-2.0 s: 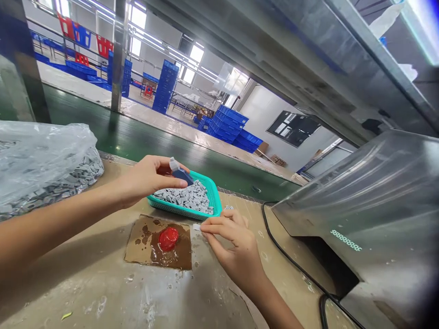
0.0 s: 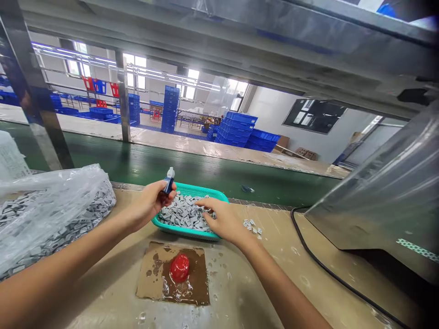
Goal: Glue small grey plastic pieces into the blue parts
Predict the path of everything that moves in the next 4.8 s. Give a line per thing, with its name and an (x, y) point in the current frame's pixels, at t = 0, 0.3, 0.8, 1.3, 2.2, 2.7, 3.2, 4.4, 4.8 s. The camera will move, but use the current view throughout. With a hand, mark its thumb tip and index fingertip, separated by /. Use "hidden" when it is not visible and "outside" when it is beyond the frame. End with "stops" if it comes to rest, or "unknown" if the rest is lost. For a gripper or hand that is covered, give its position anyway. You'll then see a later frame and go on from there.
blue plastic part with grey tip: (169, 183) (163, 171) (157, 177) (157, 177) (157, 177) (157, 177) (157, 177) hidden hidden
blue plastic part with grey tip: (248, 189) (248, 189) (248, 189) (248, 189) (205, 164) (174, 185) (189, 200) (193, 225) (198, 233)
small grey plastic piece: hidden hidden (212, 209) (216, 206) (224, 280) (206, 276) (205, 274) (220, 235) (205, 229)
left hand: (170, 180)/(176, 187) (169, 172)/(167, 174) (186, 181)/(189, 175) (219, 209)/(218, 202) (208, 167)/(209, 164) (179, 190)/(184, 180) (194, 204)/(195, 198) (198, 233)/(203, 216) (201, 236)/(204, 225)
right hand: (206, 212)/(194, 206) (204, 213)/(193, 213) (216, 208)/(212, 209) (222, 213)/(215, 213) (235, 285)/(234, 284) (214, 280)/(212, 281) (216, 277)/(213, 277) (225, 242)/(222, 243) (212, 232)/(210, 231)

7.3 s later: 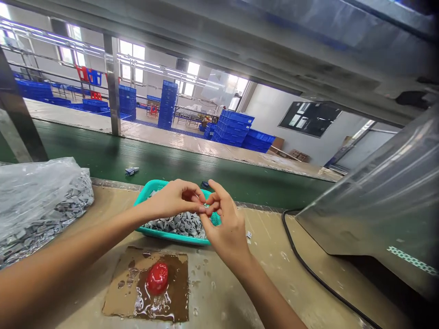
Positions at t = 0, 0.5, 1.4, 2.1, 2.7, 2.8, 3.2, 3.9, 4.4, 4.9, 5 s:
blue plastic part with grey tip: (206, 186) (206, 186) (155, 177) (149, 207) (156, 223) (156, 225) (158, 236) (166, 258) (171, 276) (175, 235) (166, 231)
small grey plastic piece: (206, 207) (201, 203) (199, 267) (183, 286) (186, 270) (168, 294) (187, 254) hidden hidden (185, 235) (174, 231)
left hand: (210, 210)/(208, 207) (202, 207)/(201, 197) (159, 177)/(163, 173) (160, 209)/(165, 194) (168, 234)/(170, 213) (167, 236)/(171, 214) (165, 242)/(172, 223) (179, 264)/(185, 246) (187, 283)/(186, 261) (181, 240)/(188, 214) (175, 228)/(188, 212)
right hand: (206, 208)/(206, 184) (208, 208)/(200, 207) (210, 267)/(198, 266) (192, 284)/(183, 292) (193, 275)/(181, 282) (188, 280)/(176, 288) (197, 261)/(185, 263) (191, 256)/(176, 248) (191, 274)/(186, 267) (195, 256)/(181, 250) (191, 247)/(171, 240)

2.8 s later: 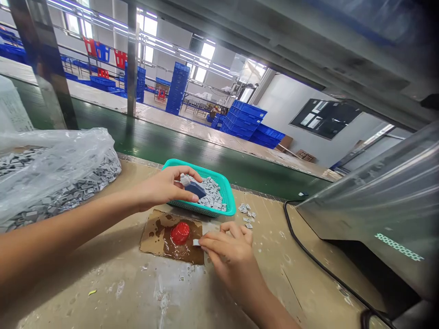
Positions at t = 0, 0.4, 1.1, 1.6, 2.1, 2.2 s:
blue plastic part with grey tip: (193, 188) (196, 196) (209, 208) (217, 217) (221, 189) (215, 185)
small grey plastic piece: (197, 242) (216, 213) hidden hidden (221, 195) (212, 191)
left hand: (199, 199)/(200, 185) (197, 204)/(203, 190) (212, 217)/(217, 206) (222, 227)/(219, 215) (218, 198)/(221, 181) (212, 189)/(222, 179)
right hand: (212, 234)/(204, 238) (223, 219)/(215, 219) (219, 214)/(211, 206) (222, 225)/(222, 217) (228, 211)/(221, 203) (226, 204)/(214, 195)

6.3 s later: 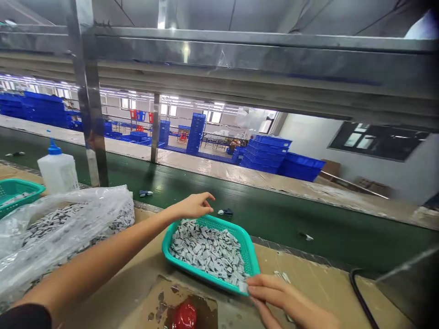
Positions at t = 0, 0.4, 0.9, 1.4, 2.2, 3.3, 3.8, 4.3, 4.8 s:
blue plastic part with grey tip: (225, 212) (216, 211) (186, 235) (189, 258) (173, 290) (170, 202) (141, 212) stops
blue plastic part with grey tip: (307, 237) (307, 237) (307, 237) (307, 237) (307, 237) (307, 237) (214, 215) (169, 253) (143, 274)
small grey plastic piece: hidden (241, 320) outside outside (208, 277) hidden hidden hidden hidden
small grey plastic piece: hidden hidden hidden hidden hidden hidden (238, 269) (254, 278) (256, 291)
left hand: (219, 210)/(220, 202) (229, 201)/(227, 202) (190, 236)/(192, 231) (197, 250)/(202, 238) (198, 294)/(206, 254) (176, 201)/(177, 195) (226, 207)/(224, 207) (187, 203)/(182, 205) (178, 214)/(184, 209)

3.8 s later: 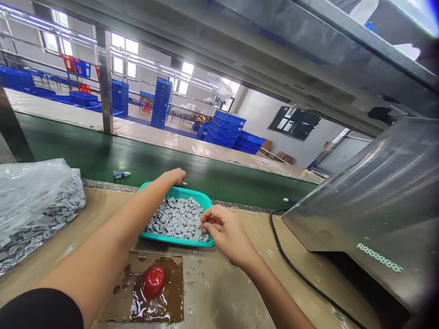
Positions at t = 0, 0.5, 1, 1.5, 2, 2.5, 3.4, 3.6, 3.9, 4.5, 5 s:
blue plastic part with grey tip: (181, 183) hidden hidden (91, 249) (116, 230) (121, 231) (158, 226) (159, 229) (164, 226) hidden hidden
small grey plastic piece: (202, 226) (214, 229) (215, 238) (180, 283) (178, 286) (178, 274) (183, 239) (180, 223) (176, 222) hidden hidden
left hand: (192, 175)/(190, 176) (150, 172)/(145, 175) (141, 185)/(148, 180) (148, 191)/(156, 184) (158, 204)/(159, 190) (158, 207)/(159, 193) (172, 233)/(167, 215) (176, 238)/(169, 220) (178, 236)/(170, 223) (138, 170)/(148, 167) (149, 171)/(152, 165)
right hand: (209, 223)/(201, 223) (216, 232)/(215, 232) (213, 240)/(215, 235) (187, 287)/(181, 288) (184, 288)/(179, 286) (187, 279)/(181, 278) (188, 243)/(184, 241) (187, 227)/(182, 223) (182, 228)/(179, 229) (184, 216)/(175, 204) (197, 213)/(185, 212)

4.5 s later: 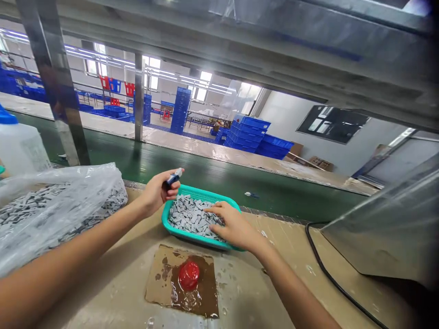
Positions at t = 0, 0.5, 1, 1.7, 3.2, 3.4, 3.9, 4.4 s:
blue plastic part with grey tip: (251, 195) (251, 195) (250, 195) (206, 241) (202, 229) (196, 227) (204, 239) (198, 233)
small grey plastic piece: hidden hidden (253, 230) (236, 225) (212, 294) (211, 296) (215, 289) (208, 288)
left hand: (176, 174)/(184, 172) (178, 175)/(180, 170) (253, 193)/(250, 192) (238, 218)/(237, 225) (206, 239)/(208, 215) (205, 241)/(209, 221) (211, 251)/(211, 234) (202, 243)/(204, 234)
right hand: (214, 220)/(205, 208) (226, 219)/(214, 216) (254, 229)/(248, 230) (241, 228)/(238, 220) (223, 295)/(216, 304) (223, 295)/(215, 306) (227, 290)/(220, 297) (224, 279)/(215, 287)

